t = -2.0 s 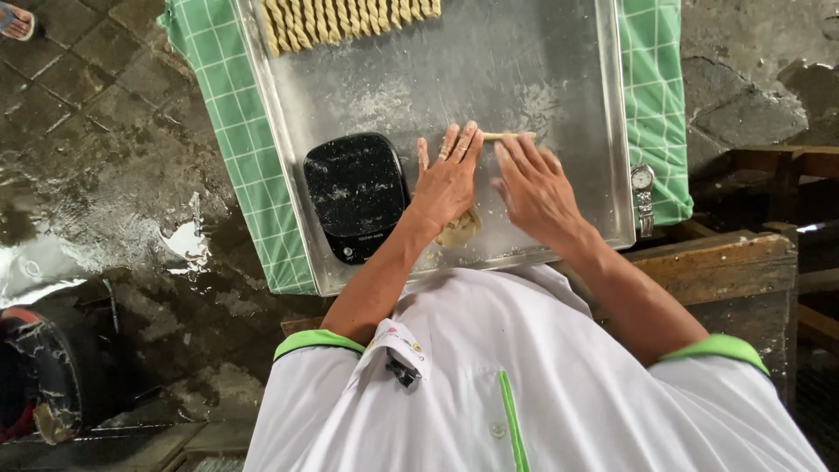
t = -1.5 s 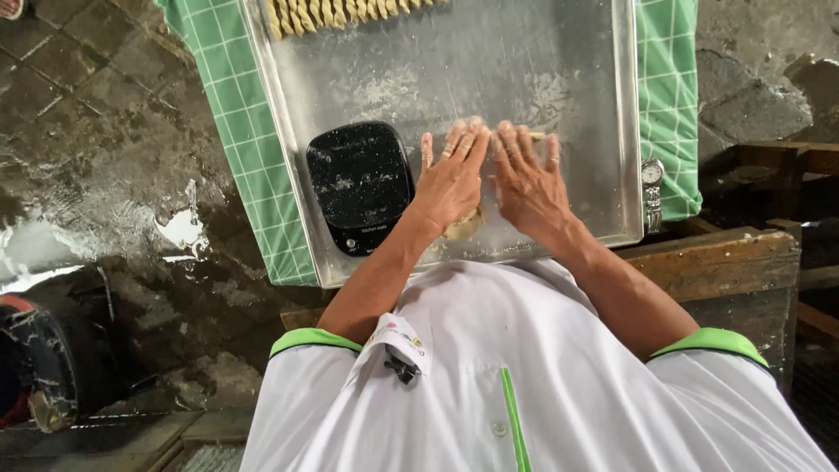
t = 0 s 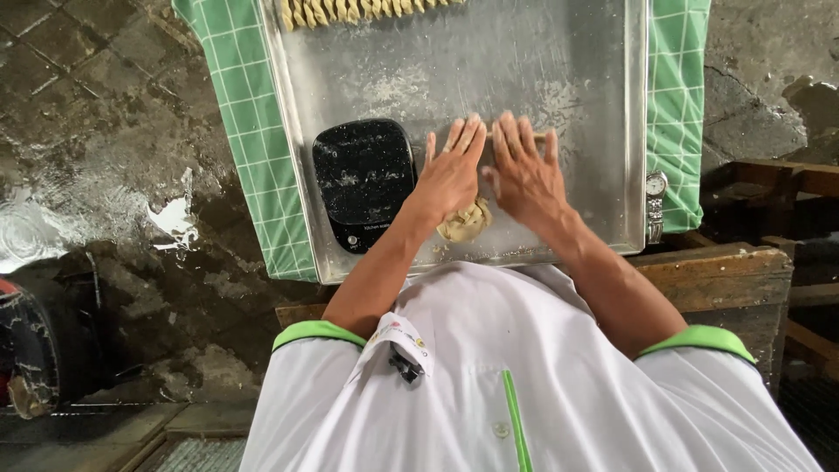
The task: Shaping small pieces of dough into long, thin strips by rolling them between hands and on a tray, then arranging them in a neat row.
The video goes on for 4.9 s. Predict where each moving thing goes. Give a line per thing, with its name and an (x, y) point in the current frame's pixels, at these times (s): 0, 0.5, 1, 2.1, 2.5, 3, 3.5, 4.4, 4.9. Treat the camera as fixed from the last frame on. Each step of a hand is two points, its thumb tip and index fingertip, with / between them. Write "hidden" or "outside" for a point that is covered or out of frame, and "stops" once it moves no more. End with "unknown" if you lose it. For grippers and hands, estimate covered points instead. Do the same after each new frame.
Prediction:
thin dough strip: (493, 135) (493, 147) (497, 147) (513, 129) (512, 106) (500, 108) (494, 111) (483, 125) (481, 127)
left hand: (465, 170)/(484, 127) (437, 174)/(450, 133) (457, 184)/(481, 145) (508, 133)/(510, 134) (505, 106)/(506, 108) (501, 94)/(500, 104) (501, 95)/(497, 103) (478, 105)/(478, 113) (467, 123)/(468, 110)
right hand: (485, 171)/(496, 126) (518, 180)/(535, 141) (507, 183)/(513, 145) (525, 141)/(521, 133) (539, 99)/(524, 103) (488, 134)/(506, 111) (504, 119)/(503, 113) (485, 134)/(490, 116) (491, 129)/(488, 125)

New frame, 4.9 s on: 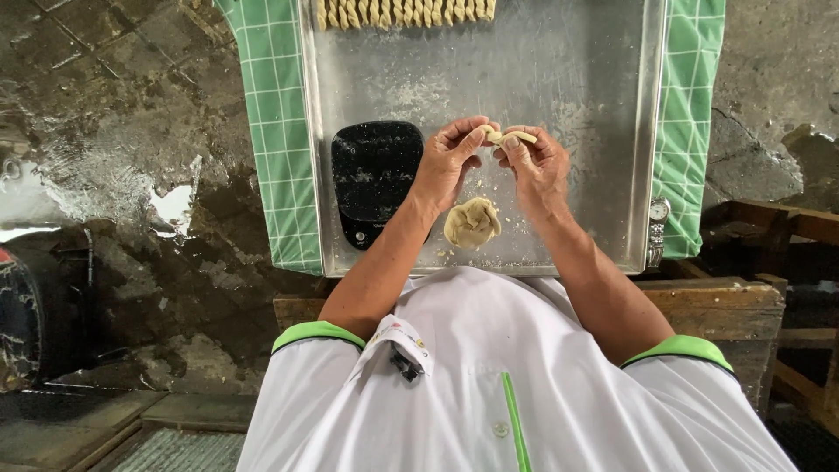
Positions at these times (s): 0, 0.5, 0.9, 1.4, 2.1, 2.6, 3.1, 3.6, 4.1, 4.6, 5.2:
thin dough strip: (498, 136) (490, 144) (484, 149) (477, 152) (480, 153) (488, 157) (483, 157) (480, 163) (471, 160) stops
left hand: (485, 131)/(487, 120) (476, 143)/(476, 126) (469, 140)/(470, 122) (466, 142)/(467, 128) (470, 140)/(467, 133) (475, 140)/(473, 130) (463, 143)/(469, 124) (458, 139)/(461, 125) (469, 151)/(458, 127) (466, 148)/(455, 125) (465, 145)/(455, 126)
right hand: (509, 139)/(505, 135) (499, 143)/(497, 138) (497, 148)/(506, 140) (481, 175)/(486, 150) (489, 159)/(480, 140) (492, 164)/(486, 153) (499, 163)/(483, 159) (498, 174)/(492, 162) (498, 176)/(481, 161) (481, 176)/(481, 159) (475, 170)/(481, 156)

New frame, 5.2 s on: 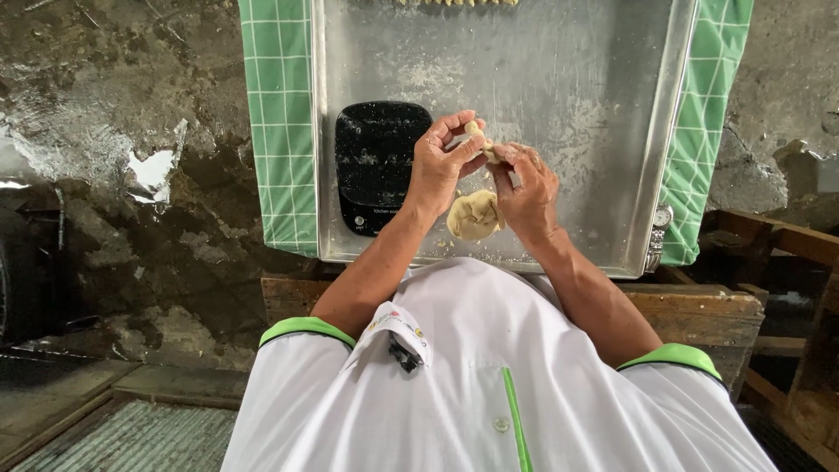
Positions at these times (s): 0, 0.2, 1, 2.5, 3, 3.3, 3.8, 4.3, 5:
thin dough strip: (486, 148) (483, 149) (486, 145) (509, 152) stops
left hand: (481, 136)/(471, 115) (479, 134)/(469, 113) (481, 136)/(474, 104) (505, 172)/(496, 161) (492, 155)/(486, 141) (489, 154)/(485, 138) (492, 165)/(492, 154) stops
right hand: (488, 162)/(496, 149) (490, 161)/(492, 150) (494, 171)/(481, 157) (519, 139)/(529, 118) (503, 153)/(528, 117) (499, 159)/(532, 113) (508, 151)/(531, 117) (502, 154)/(526, 120) (507, 150)/(533, 115)

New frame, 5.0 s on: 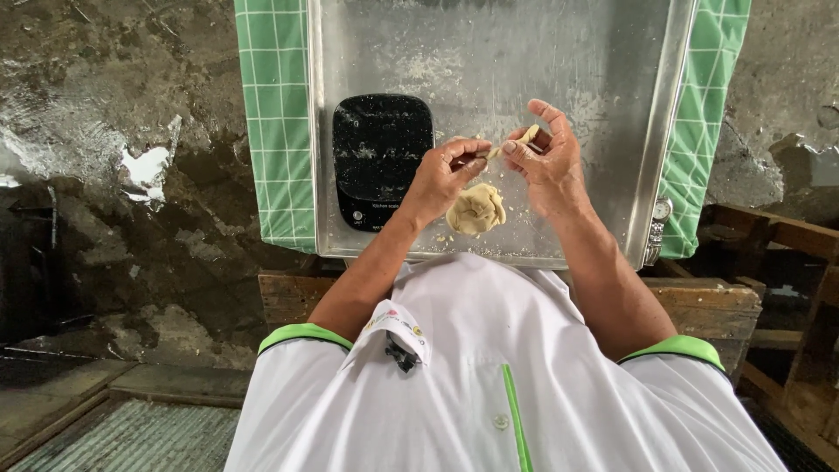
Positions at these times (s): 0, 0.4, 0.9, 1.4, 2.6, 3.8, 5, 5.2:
thin dough strip: (509, 146) (505, 143) (509, 142) (515, 134) outside stops
left hand: (486, 162)/(491, 146) (479, 153)/(483, 143) (479, 147)/(486, 141) (500, 146)/(499, 141) outside (471, 129)/(475, 103) (442, 176)/(447, 159) (477, 204)/(484, 180)
right hand: (506, 143)/(531, 107) (526, 131)/(528, 110) (534, 124)/(524, 119) (538, 119)/(534, 116) outside outside/(528, 7) (536, 45)/(526, 59) (524, 116)/(511, 112)

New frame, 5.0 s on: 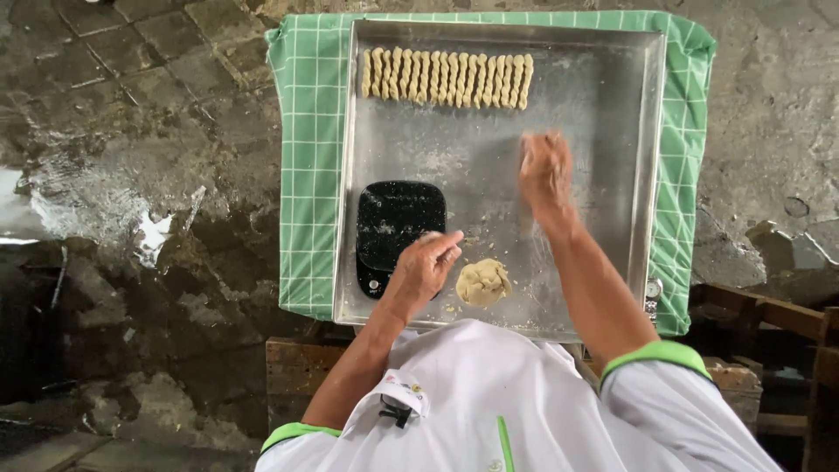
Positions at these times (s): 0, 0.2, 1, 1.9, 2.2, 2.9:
small piece of dough: hidden hidden hidden hidden (518, 287) (505, 256)
left hand: (458, 249)/(463, 235) (489, 275)/(495, 254) (493, 297)/(498, 256) (490, 294)/(498, 260) (499, 302)/(514, 270) (504, 271)/(504, 258)
right hand: (536, 145)/(528, 155) (526, 200)/(516, 196) (505, 283)/(502, 268) (515, 298)/(515, 285) (518, 292)/(514, 283) (509, 259)/(512, 253)

